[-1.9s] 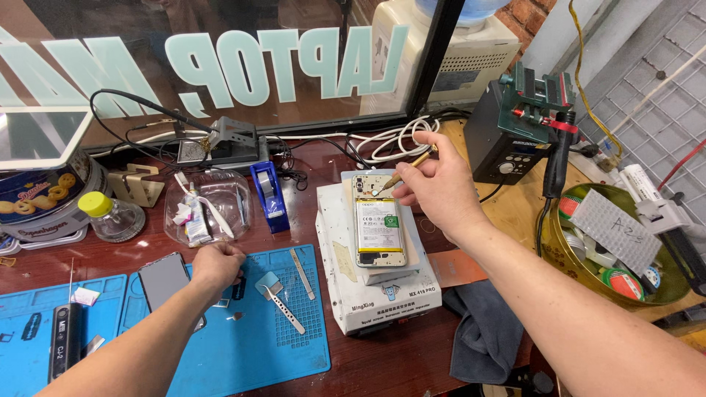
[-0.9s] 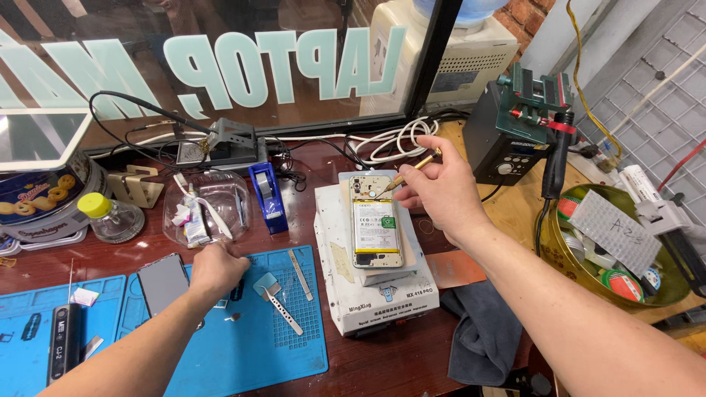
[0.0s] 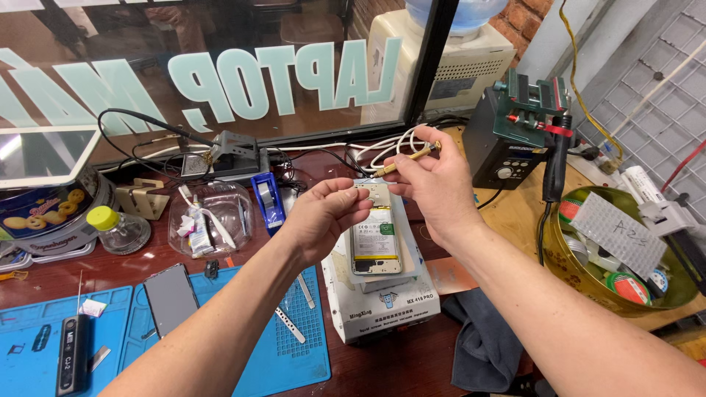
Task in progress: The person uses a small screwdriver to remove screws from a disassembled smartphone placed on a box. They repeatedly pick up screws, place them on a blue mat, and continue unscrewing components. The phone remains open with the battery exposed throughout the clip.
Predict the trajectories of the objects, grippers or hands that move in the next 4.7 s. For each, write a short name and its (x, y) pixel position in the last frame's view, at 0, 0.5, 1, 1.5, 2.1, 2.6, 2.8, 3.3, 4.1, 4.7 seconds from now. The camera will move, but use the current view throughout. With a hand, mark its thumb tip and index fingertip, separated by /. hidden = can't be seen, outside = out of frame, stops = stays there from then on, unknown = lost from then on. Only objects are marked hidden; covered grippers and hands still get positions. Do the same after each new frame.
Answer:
gold precision screwdriver: (399, 163) (402, 163) (398, 141) (387, 151) (383, 160) (380, 159) (372, 160) (383, 163) (404, 163) (409, 170)
left hand: (352, 188)/(353, 183) (356, 183)/(359, 181) (367, 166)/(367, 164) (354, 195)/(374, 155) (335, 181)/(336, 157) (236, 248)/(239, 251) (254, 275)/(255, 269) (263, 278)/(261, 276) (261, 277)/(259, 264) (260, 271)/(261, 271)
right hand: (401, 156)/(414, 133) (405, 155)/(416, 133) (399, 135)/(403, 110) (383, 154)/(383, 132) (382, 150)/(379, 129) (380, 148)/(375, 127) (374, 150)/(367, 130) (382, 159)/(381, 127) (403, 155)/(415, 130) (409, 164)/(421, 142)

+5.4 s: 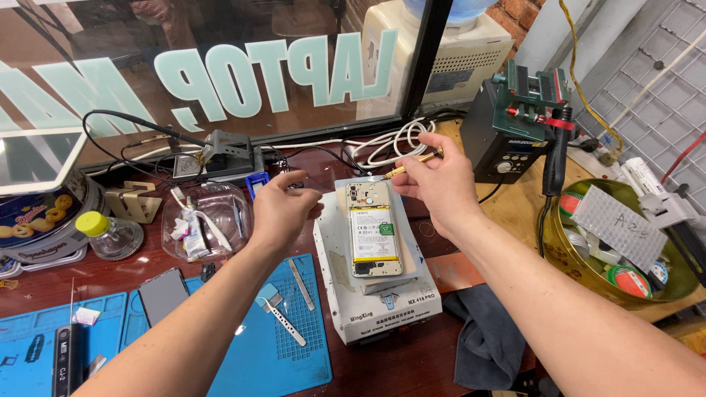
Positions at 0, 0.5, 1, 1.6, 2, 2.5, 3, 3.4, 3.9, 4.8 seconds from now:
gold precision screwdriver: (406, 167) (393, 155) (384, 155) (394, 149) (389, 150) (386, 154) (367, 157) (359, 153) (384, 168) (369, 168)
small black camera cover bracket: (207, 271) (207, 271) (207, 271) (207, 271) (207, 271) (207, 271) (207, 271) (207, 271) (199, 264) (354, 185)
left hand: (315, 196)/(306, 176) (338, 172)/(343, 168) (338, 171)/(341, 167) (356, 194)/(387, 147) (355, 194)/(379, 148) (344, 191)/(340, 151) (283, 180)/(288, 170) (197, 272)/(193, 268) (203, 277)/(205, 270) (351, 188)/(350, 181)
right hand: (405, 159)/(417, 139) (395, 145)/(404, 121) (385, 148)/(394, 123) (384, 149)/(382, 125) (381, 153)/(377, 126) (378, 154)/(376, 131) (371, 156)/(365, 144) (348, 139)/(352, 141) (375, 152)/(369, 157) (361, 186)/(361, 180)

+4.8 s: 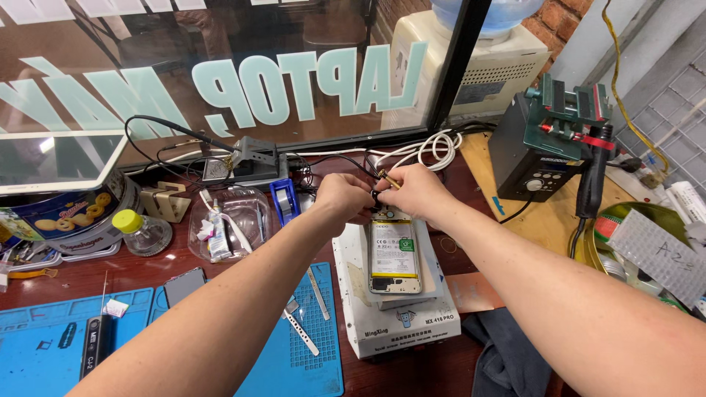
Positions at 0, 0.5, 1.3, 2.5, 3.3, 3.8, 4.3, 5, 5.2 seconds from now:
gold precision screwdriver: (392, 182) (390, 183) (392, 184) (392, 183) (394, 198) (402, 205) (410, 197) (406, 172) (406, 171)
left hand: (373, 201)/(371, 193) (374, 208)/(369, 195) (370, 205)/(369, 197) (372, 208)/(365, 201) (268, 280)/(264, 275) (271, 274)/(266, 270) (257, 279)/(258, 274) (351, 200)/(351, 192) (360, 198)/(364, 192)
right hand: (382, 199)/(383, 193) (381, 200)/(384, 195) (380, 199)/(385, 194) (380, 202)/(385, 201) (393, 170)/(380, 181) (408, 175)/(394, 186) (418, 171)/(408, 181) (421, 154)/(423, 150) (417, 155)/(421, 146)

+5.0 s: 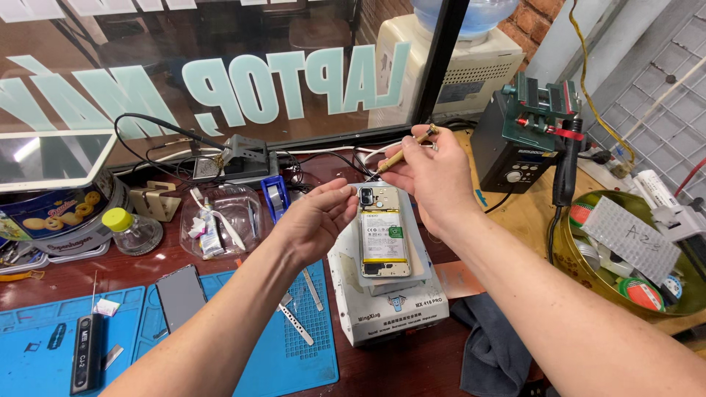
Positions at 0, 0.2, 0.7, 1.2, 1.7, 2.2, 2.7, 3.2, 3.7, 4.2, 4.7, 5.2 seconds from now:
gold precision screwdriver: (397, 156) (397, 155) (396, 157) (386, 155) (379, 149) (381, 151) (416, 161) (421, 166) (415, 179) (406, 190) (399, 190) (396, 186)
left hand: (344, 186)/(344, 180) (353, 184)/(356, 179) (353, 183)/(358, 178) (354, 181)/(356, 176) (354, 180)/(362, 169) (357, 175)/(358, 164) (381, 214)/(386, 201) (379, 218)/(386, 199) (363, 220)/(368, 198) (367, 219)/(364, 205) (372, 211)/(368, 212) (370, 211)/(365, 215)
right hand: (410, 137)/(412, 135) (407, 139)/(410, 131) (405, 140)/(406, 133) (385, 144)/(392, 123) (375, 143)/(378, 123) (381, 139)/(386, 121) (423, 148)/(430, 134) (429, 153)/(436, 139) (422, 164)/(428, 149) (413, 176)/(421, 165) (409, 174)/(414, 167) (402, 174)/(409, 159)

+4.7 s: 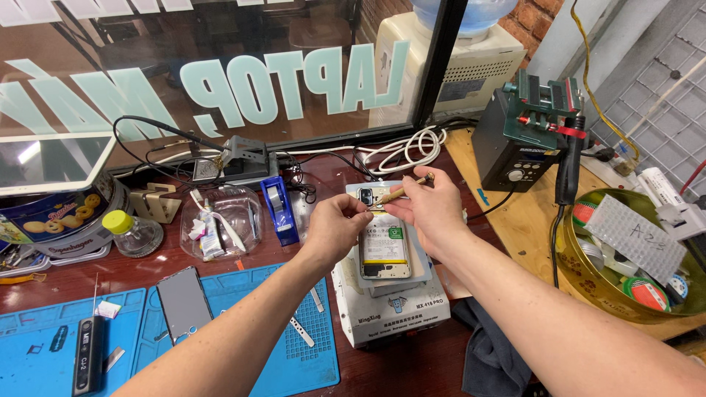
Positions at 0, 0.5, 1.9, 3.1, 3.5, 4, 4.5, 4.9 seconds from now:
gold precision screwdriver: (398, 193) (395, 189) (393, 162) (378, 157) (375, 159) (380, 156) (398, 161) (408, 178)
left hand: (371, 214)/(367, 215) (370, 214)/(364, 218) (357, 217)/(369, 198) (356, 221)/(368, 198) (351, 220)/(369, 200) (351, 216)/(366, 200) (362, 224)/(364, 212) (369, 224)/(366, 222)
right hand: (408, 177)/(413, 170) (401, 177)/(408, 161) (395, 148)/(398, 128) (372, 156)/(369, 130) (371, 156)/(364, 127) (374, 157)/(374, 126) (402, 150)/(409, 125) (413, 169)/(419, 147)

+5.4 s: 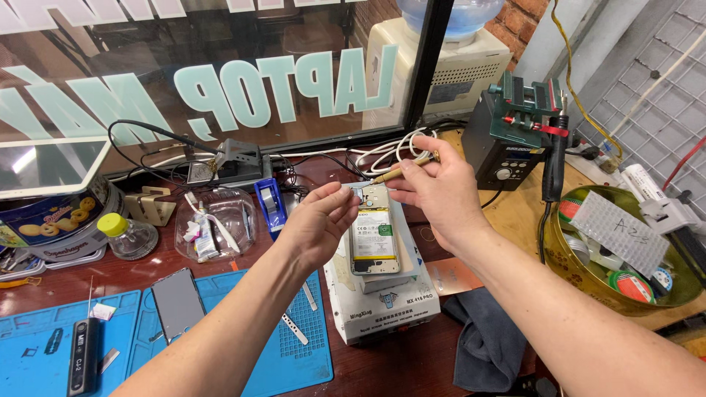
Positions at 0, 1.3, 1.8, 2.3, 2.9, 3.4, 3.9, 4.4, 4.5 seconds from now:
gold precision screwdriver: (395, 172) (378, 170) (356, 165) (350, 164) (353, 161) (351, 166) (329, 194) (344, 196) (349, 193)
left hand: (343, 189)/(339, 184) (339, 189)/(339, 184) (327, 204)/(348, 166) (327, 209)/(341, 169) (322, 208)/(323, 180) (337, 215)/(331, 180) (258, 282)/(258, 275) (257, 277)/(258, 276) (259, 273)/(257, 274)
right hand: (406, 162)/(412, 142) (382, 163)/(383, 136) (355, 159)/(344, 135) (344, 167)/(343, 143) (350, 167)/(349, 145) (346, 170)/(342, 131) (325, 185)/(332, 144) (341, 186)/(352, 146) (349, 183)/(361, 142)

